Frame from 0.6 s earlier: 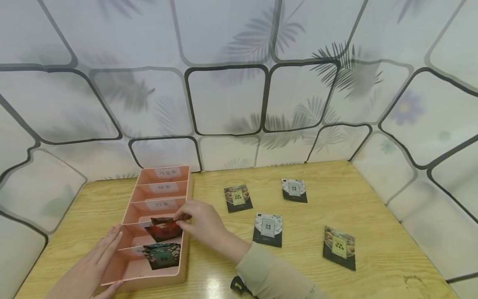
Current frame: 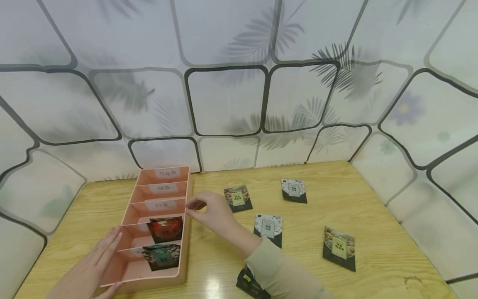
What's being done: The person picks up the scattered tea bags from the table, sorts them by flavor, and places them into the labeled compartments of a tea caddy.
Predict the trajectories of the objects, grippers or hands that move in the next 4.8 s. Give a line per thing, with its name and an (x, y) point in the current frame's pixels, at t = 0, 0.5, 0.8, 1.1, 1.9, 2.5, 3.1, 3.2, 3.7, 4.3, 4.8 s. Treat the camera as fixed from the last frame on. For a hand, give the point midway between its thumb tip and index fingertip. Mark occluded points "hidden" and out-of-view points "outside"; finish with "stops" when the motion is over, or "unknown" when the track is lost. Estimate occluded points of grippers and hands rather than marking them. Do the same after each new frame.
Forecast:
white tea bag: (268, 228) (268, 228) (268, 228) (268, 228) (268, 228) (268, 228) (268, 230) (268, 230) (269, 227) (263, 217) (246, 204)
right hand: (187, 209) (219, 191) (239, 188) (258, 190) (275, 206) (273, 215) (271, 223) (271, 224) (274, 219) (269, 205) (252, 195)

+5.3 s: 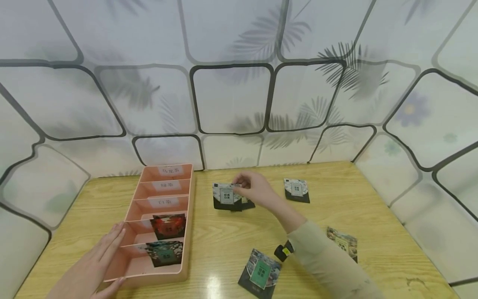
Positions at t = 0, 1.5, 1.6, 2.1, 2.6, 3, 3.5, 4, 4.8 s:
white tea bag: (227, 197) (168, 197) (169, 197) (173, 203) stops
right hand: (233, 188) (176, 188) (176, 189) (179, 196) (180, 198) (181, 193) (201, 177) (233, 164) (281, 158)

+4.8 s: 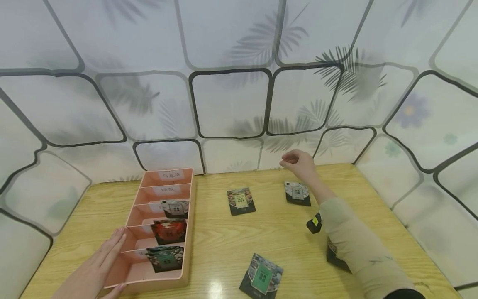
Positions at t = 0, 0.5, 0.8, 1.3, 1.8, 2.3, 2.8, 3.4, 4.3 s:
white tea bag: (297, 194) (297, 194) (297, 194) (297, 194) (297, 194) (299, 193) (298, 191) (287, 181) (236, 180)
right hand: (282, 161) (297, 170) (301, 175) (303, 182) (299, 186) (301, 186) (303, 181) (293, 171) (241, 169)

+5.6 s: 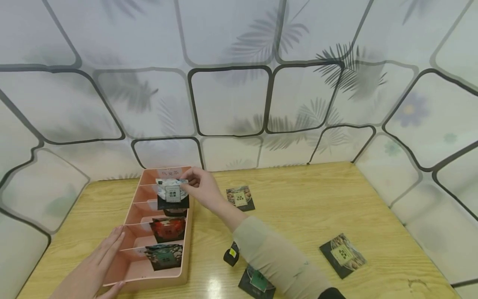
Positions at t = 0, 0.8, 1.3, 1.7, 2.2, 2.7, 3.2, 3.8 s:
white tea bag: (173, 194) (172, 203) (173, 208) stops
right hand: (181, 183) (179, 191) (180, 198) (181, 198) (183, 190) (198, 182) (219, 186) (246, 205)

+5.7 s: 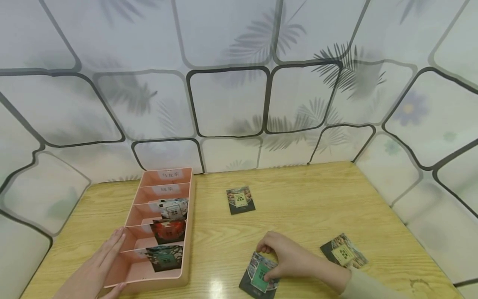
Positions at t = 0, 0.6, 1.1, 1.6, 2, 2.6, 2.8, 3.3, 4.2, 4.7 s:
green tea bag: (261, 276) (260, 276) (258, 269) (254, 257) (245, 240) (229, 215) (222, 206) (204, 186) (179, 171) (174, 181)
right hand: (259, 266) (260, 266) (260, 259) (254, 242) (248, 228) (231, 204) (223, 195) (206, 175) (183, 162) (176, 173)

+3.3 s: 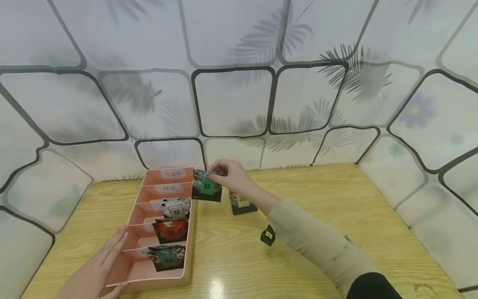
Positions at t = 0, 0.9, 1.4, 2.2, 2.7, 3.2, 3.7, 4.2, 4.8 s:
green tea bag: (207, 186) (182, 171) (177, 181) (178, 190) stops
right hand: (209, 175) (186, 162) (179, 172) (179, 184) (181, 184) (183, 180) (201, 170) (222, 169) (240, 176)

